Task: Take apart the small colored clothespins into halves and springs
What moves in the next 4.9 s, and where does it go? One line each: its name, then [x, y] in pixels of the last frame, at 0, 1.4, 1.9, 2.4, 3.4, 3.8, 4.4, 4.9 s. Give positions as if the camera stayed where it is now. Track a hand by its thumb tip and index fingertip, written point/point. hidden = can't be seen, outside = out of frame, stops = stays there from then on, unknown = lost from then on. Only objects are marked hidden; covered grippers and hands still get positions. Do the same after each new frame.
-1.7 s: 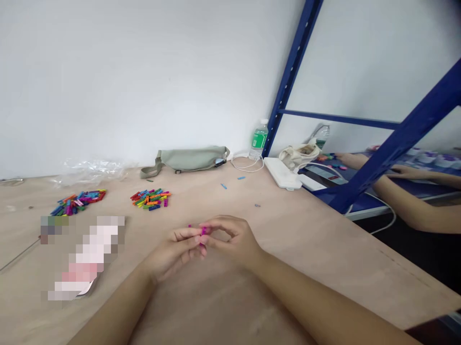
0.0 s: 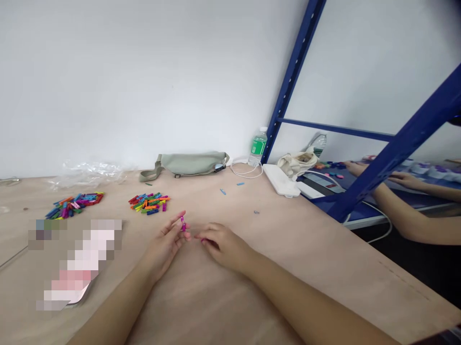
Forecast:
magenta clothespin: [184, 225] [202, 242] [202, 239] [202, 239] [200, 232] [203, 234] stops
left hand: [182, 222]/[184, 210] [201, 240]/[207, 230] [202, 241]/[208, 247] [203, 238]/[209, 241] [201, 235]/[206, 235] [204, 238]/[209, 234] stops
right hand: [206, 239]/[193, 238] [209, 236]/[205, 234] [208, 235]/[205, 234] [207, 232]/[205, 230] [205, 234]/[204, 236] [208, 234]/[206, 242] [207, 235]/[206, 243] [208, 237]/[209, 243]

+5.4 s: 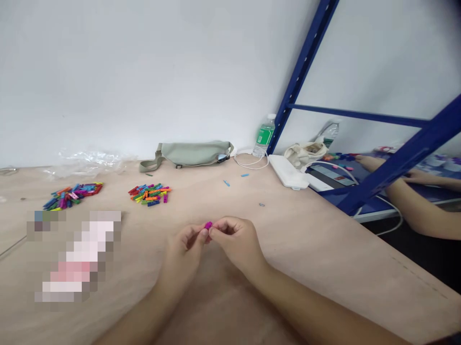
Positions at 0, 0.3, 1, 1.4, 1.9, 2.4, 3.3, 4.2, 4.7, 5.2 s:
magenta clothespin: [208, 226] [207, 224] [208, 224] [207, 225] [208, 225] [206, 227] [207, 236] [204, 232] [205, 237] [201, 236]
left hand: [209, 230]/[212, 225] [205, 226]/[211, 222] [206, 226]/[209, 225] [205, 229]/[206, 228] [208, 229]/[210, 228] [205, 231]/[207, 227] [203, 237]/[204, 236] [200, 236]/[209, 233] [202, 239]/[215, 236] [201, 241]/[210, 232]
right hand: [212, 227]/[213, 235] [212, 226]/[214, 234] [212, 228]/[214, 235] [212, 230]/[213, 236] [213, 230]/[217, 237] [212, 231]/[213, 238] [213, 239]/[205, 241] [212, 236]/[206, 234] [211, 239]/[208, 245] [209, 236]/[203, 243]

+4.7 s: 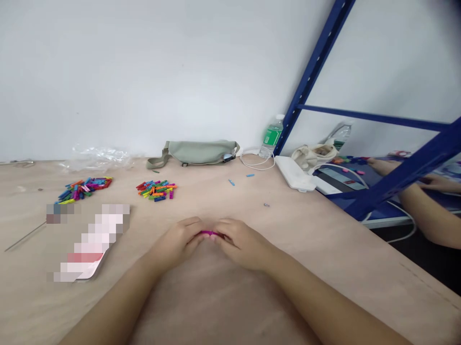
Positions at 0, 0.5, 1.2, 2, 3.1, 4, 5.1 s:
magenta clothespin: [209, 233] [205, 231] [206, 230] [210, 233] [177, 192] stops
light blue clothespin piece: [231, 182] [231, 182] [231, 182] [231, 182] [219, 181] [178, 222] [198, 220]
small metal spring: [267, 204] [267, 204] [267, 204] [267, 204] hidden hidden [218, 204]
left hand: [206, 234]/[219, 232] [205, 236]/[214, 228] [201, 232]/[209, 229] [206, 238]/[211, 235] [161, 193]/[172, 195] [189, 205]/[197, 200] [202, 222]/[203, 208]
right hand: [215, 235]/[212, 240] [214, 232]/[207, 238] [215, 235]/[210, 230] [216, 235]/[209, 233] [224, 179]/[219, 180] [262, 201]/[258, 193] [220, 203]/[221, 197]

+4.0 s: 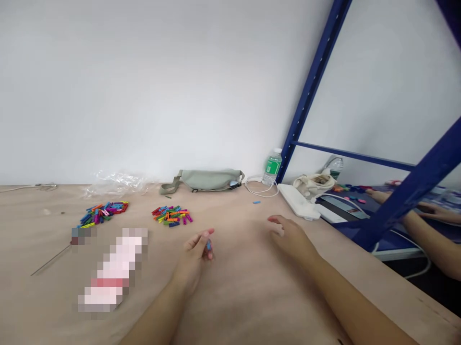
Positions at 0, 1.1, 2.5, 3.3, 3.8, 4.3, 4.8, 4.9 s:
light blue clothespin piece: [209, 246] [217, 244] [223, 249] [226, 247] [224, 243] stops
small metal spring: hidden [236, 232] [233, 245] hidden hidden hidden hidden hidden
left hand: [208, 232]/[213, 227] [220, 248]/[219, 235] [225, 254]/[224, 243] [227, 253]/[227, 238] [224, 249]/[224, 236] stops
right hand: [271, 229]/[267, 221] [235, 230]/[235, 225] [231, 241]/[234, 241] [230, 246]/[230, 238] [231, 246]/[233, 236] [231, 246]/[237, 234] [228, 249]/[226, 248] [228, 249]/[226, 247]

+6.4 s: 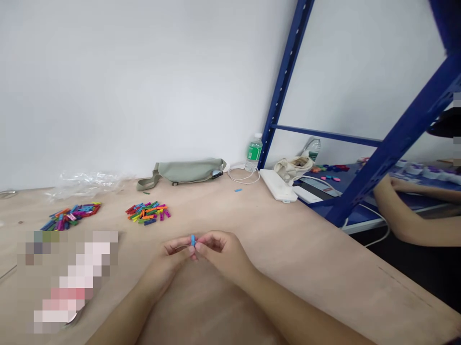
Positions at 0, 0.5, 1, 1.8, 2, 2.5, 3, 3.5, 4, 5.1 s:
left hand: [194, 247]/[199, 239] [196, 249]/[198, 234] [195, 250]/[198, 233] [195, 250]/[198, 235] [195, 251]/[198, 234] [195, 250]/[199, 235] [195, 249]/[200, 234] [195, 249]/[201, 234] [195, 249]/[198, 235] [196, 260]/[197, 254]

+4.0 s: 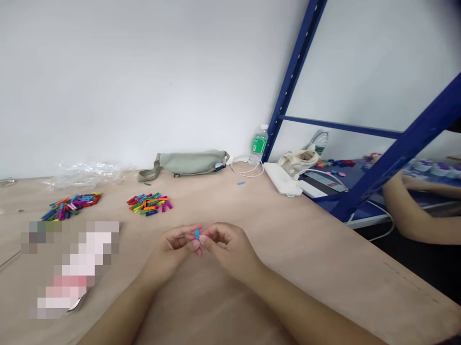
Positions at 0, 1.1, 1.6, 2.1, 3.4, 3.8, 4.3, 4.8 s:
left hand: [199, 241]/[202, 228] [200, 252]/[202, 247] [201, 248]/[204, 236] [199, 247]/[204, 229] [197, 243]/[202, 234] [196, 239]/[200, 229] [200, 241]/[208, 235] [201, 243]/[210, 243]
right hand: [205, 235]/[201, 246] [203, 244]/[197, 235] [201, 240]/[203, 247] [203, 240]/[201, 247] [202, 255]/[202, 249] [205, 245]/[202, 243] [206, 240]/[206, 245] [205, 244]/[212, 247]

